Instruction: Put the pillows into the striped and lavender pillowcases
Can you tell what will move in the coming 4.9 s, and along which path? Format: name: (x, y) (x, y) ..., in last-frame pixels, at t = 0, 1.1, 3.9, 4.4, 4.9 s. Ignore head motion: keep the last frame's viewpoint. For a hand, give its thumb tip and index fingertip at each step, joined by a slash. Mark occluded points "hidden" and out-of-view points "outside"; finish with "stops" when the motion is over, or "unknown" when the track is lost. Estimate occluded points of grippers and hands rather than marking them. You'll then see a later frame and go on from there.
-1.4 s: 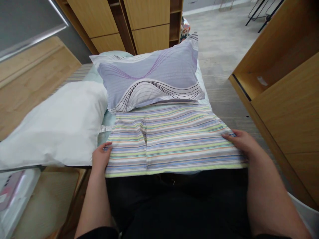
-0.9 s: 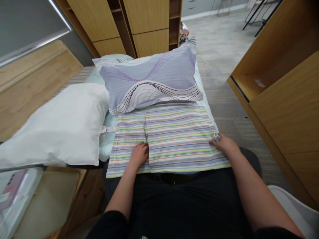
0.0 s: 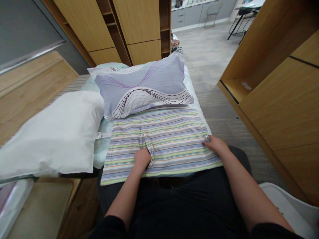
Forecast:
striped pillowcase: (162, 143) (161, 143) (157, 114) stops
white pillow: (56, 136) (56, 136) hidden hidden (162, 153)
left hand: (150, 152)/(147, 154) (143, 161)/(142, 155) unknown
right hand: (203, 142)/(206, 139) (198, 148)/(200, 137) unknown

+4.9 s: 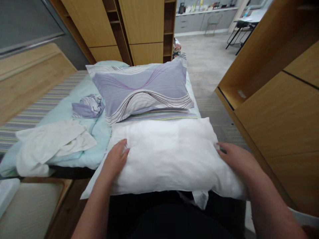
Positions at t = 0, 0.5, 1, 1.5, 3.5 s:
left hand: (128, 145)/(127, 140) (136, 143)/(132, 136) (158, 138)/(155, 129) (158, 148)/(155, 139) (106, 162)/(105, 166)
right hand: (216, 147)/(218, 144) (175, 147)/(175, 137) (161, 145)/(161, 136) (161, 151)/(160, 142) (227, 152)/(232, 155)

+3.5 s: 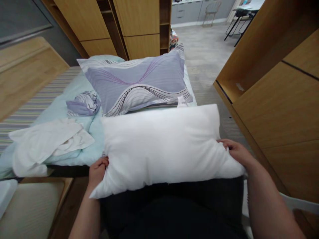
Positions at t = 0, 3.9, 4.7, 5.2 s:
striped pillowcase: hidden (174, 137) (179, 136) (186, 137)
white pillow: (163, 147) (77, 153) (80, 159) (88, 151)
left hand: (104, 161)/(103, 165) (150, 130)/(145, 120) (133, 155)/(138, 154) (146, 146)/(151, 138)
right hand: (225, 146)/(230, 148) (144, 164)/(143, 163) (148, 174)/(152, 171) (146, 177)/(149, 177)

